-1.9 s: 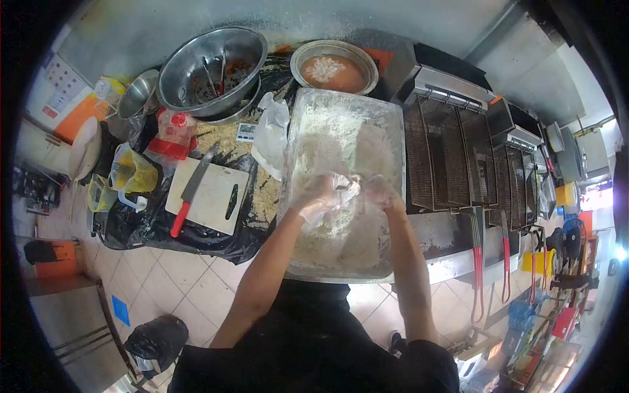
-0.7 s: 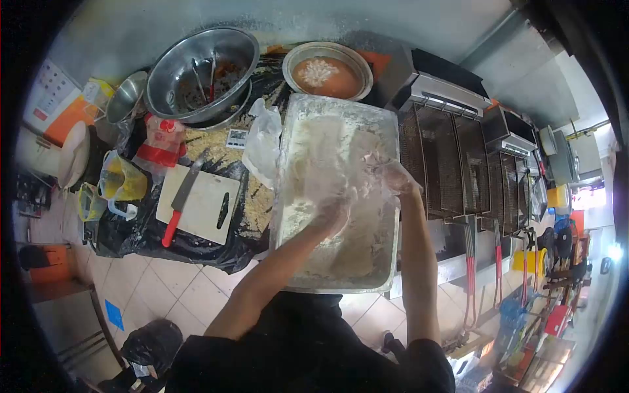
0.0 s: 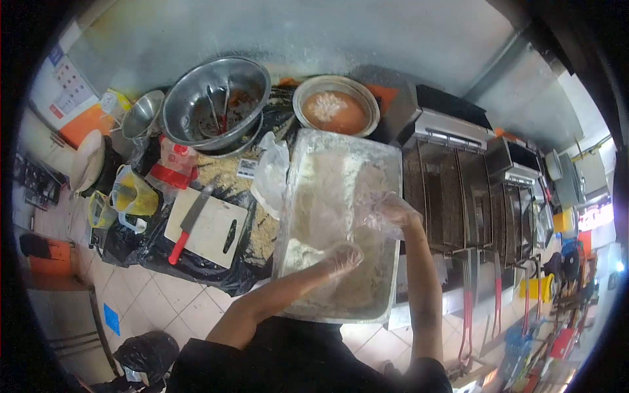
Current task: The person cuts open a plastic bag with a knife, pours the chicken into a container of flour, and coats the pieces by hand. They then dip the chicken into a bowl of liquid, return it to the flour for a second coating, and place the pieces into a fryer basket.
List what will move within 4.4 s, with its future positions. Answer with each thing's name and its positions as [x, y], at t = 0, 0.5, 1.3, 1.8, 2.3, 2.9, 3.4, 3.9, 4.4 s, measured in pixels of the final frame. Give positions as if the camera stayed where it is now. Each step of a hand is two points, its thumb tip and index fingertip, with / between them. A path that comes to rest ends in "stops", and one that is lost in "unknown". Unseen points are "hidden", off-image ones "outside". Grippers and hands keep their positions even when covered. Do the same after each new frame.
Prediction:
handful of floured chicken pieces: [371, 208] [350, 109] hidden hidden hidden hidden hidden hidden hidden
left hand: [348, 255]/[346, 254] [346, 121]/[336, 121] [324, 232]/[322, 229] [324, 210]/[319, 205] [330, 202]/[328, 191] [322, 211]/[319, 201] [321, 208]/[317, 211] [331, 197]/[330, 197] [351, 182]/[347, 188]
right hand: [368, 206]/[366, 197] [364, 103]/[364, 103] [327, 249]/[330, 234] [335, 219]/[336, 214] [361, 208]/[357, 201] [353, 192]/[351, 185] [368, 182]/[368, 179] [359, 204]/[361, 201] [362, 221]/[361, 221]

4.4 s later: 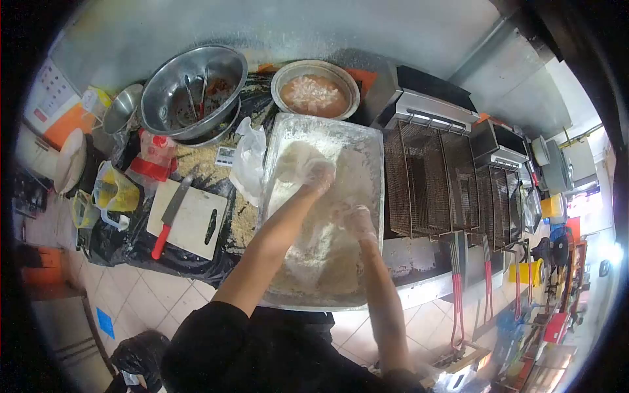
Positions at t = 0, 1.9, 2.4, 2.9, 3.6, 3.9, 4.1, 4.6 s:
left hand: [331, 166]/[328, 172] [307, 225]/[298, 220] [306, 228]/[283, 209] [294, 209]/[292, 211] [299, 201]/[293, 203] [292, 244]/[290, 244] [301, 239]/[299, 238] [308, 217]/[308, 209]
right hand: [344, 205]/[343, 205] [312, 229]/[313, 225] [332, 182]/[334, 173] [340, 187]/[337, 181] [353, 182]/[353, 176] [324, 251]/[326, 244] [307, 247]/[308, 242] [337, 215]/[332, 202]

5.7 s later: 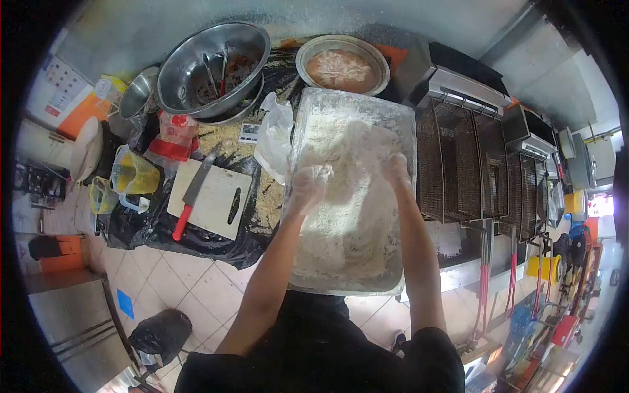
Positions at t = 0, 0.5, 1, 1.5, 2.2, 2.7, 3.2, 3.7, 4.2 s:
left hand: [329, 171]/[326, 172] [330, 159]/[329, 160] [335, 154]/[334, 156] [359, 162]/[362, 151] [332, 183]/[309, 164] [326, 178]/[320, 174] [339, 181]/[329, 175] [318, 167]/[319, 169] [334, 180]/[324, 174]
right hand: [383, 158]/[383, 158] [367, 158]/[366, 149] [373, 157]/[374, 152] [380, 143]/[361, 142] [372, 128]/[374, 124] [352, 184]/[355, 171] [348, 196]/[346, 184] [375, 192]/[378, 179] [375, 184]/[375, 175]

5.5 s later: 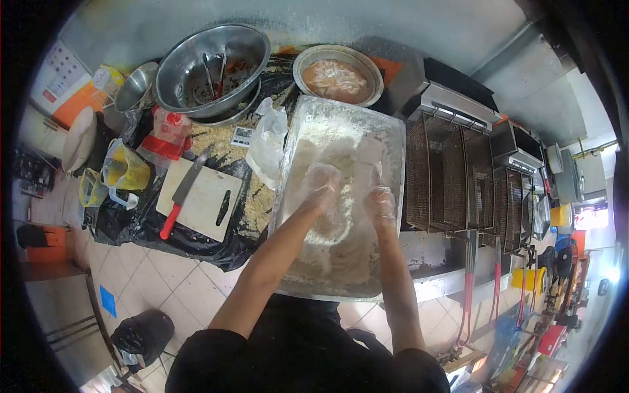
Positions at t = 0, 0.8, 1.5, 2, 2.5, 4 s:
left hand: [333, 178]/[334, 174] [317, 157]/[310, 146] [318, 209]/[316, 208] [319, 228]/[309, 214] [317, 241]/[319, 224] [280, 240]/[290, 241]
right hand: [372, 182]/[376, 165] [341, 151]/[345, 145] [329, 215]/[331, 210] [372, 196]/[372, 195] [356, 183]/[356, 181] [355, 91]/[366, 88]

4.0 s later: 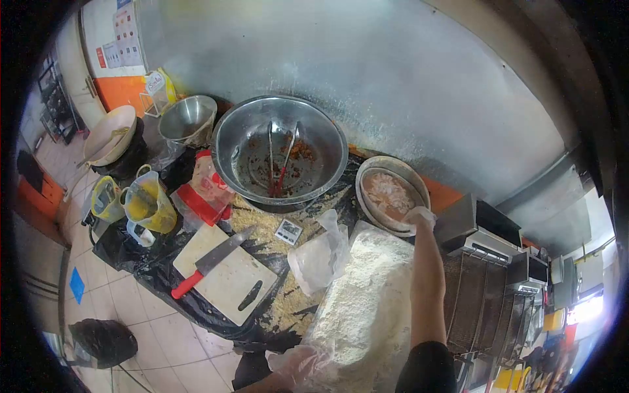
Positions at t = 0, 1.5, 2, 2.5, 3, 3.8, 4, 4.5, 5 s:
round metal strainer: [392, 196] [417, 205] [443, 173] [422, 204] [428, 313] [408, 350] [419, 345] [431, 202] [400, 173]
batch of raw chicken pieces: [388, 194] [407, 193] [430, 148] [409, 187] [402, 294] [384, 312] [380, 316] [370, 325] [370, 325]
left hand: [310, 347]/[319, 350] [319, 352]/[318, 348] [321, 354]/[320, 350] [321, 355]/[326, 346] [342, 356]/[342, 337] [364, 327]/[371, 307] [375, 325]/[380, 308] [388, 225]/[384, 218] [376, 185]/[370, 185]
right hand: [406, 215]/[416, 213] [446, 226]/[444, 224] [466, 210]/[466, 205] [453, 224]/[453, 216] [465, 276]/[471, 252] [376, 382]/[373, 373] [406, 370]/[409, 360] [484, 358]/[509, 345] [447, 386]/[463, 372]

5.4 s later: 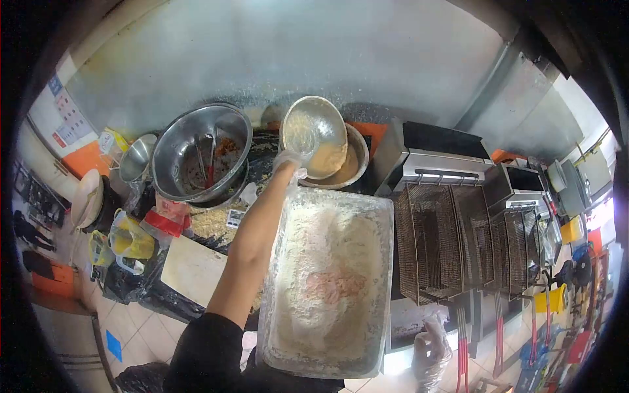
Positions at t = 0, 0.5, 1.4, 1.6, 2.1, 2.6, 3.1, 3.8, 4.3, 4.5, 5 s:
round metal strainer: [314, 137] [311, 117] [346, 145] [346, 149] [316, 154] stops
left hand: [298, 156]/[295, 157] [286, 144]/[280, 144] [292, 159]/[288, 158] [295, 154]/[292, 155] [312, 163]/[312, 166] [304, 296]/[287, 281] [326, 295]/[319, 289] [318, 255]/[311, 260] [319, 277]/[316, 271] [323, 274]/[326, 270] [318, 265]/[313, 257]
right hand: [419, 336]/[430, 320] [411, 340]/[419, 326] [384, 345]/[388, 329] [361, 339]/[363, 325] [338, 252]/[341, 239] [328, 259]/[329, 253] [332, 311]/[334, 310] [348, 269]/[352, 262] [332, 277]/[337, 269] [360, 290]/[349, 278] [354, 271]/[356, 263]

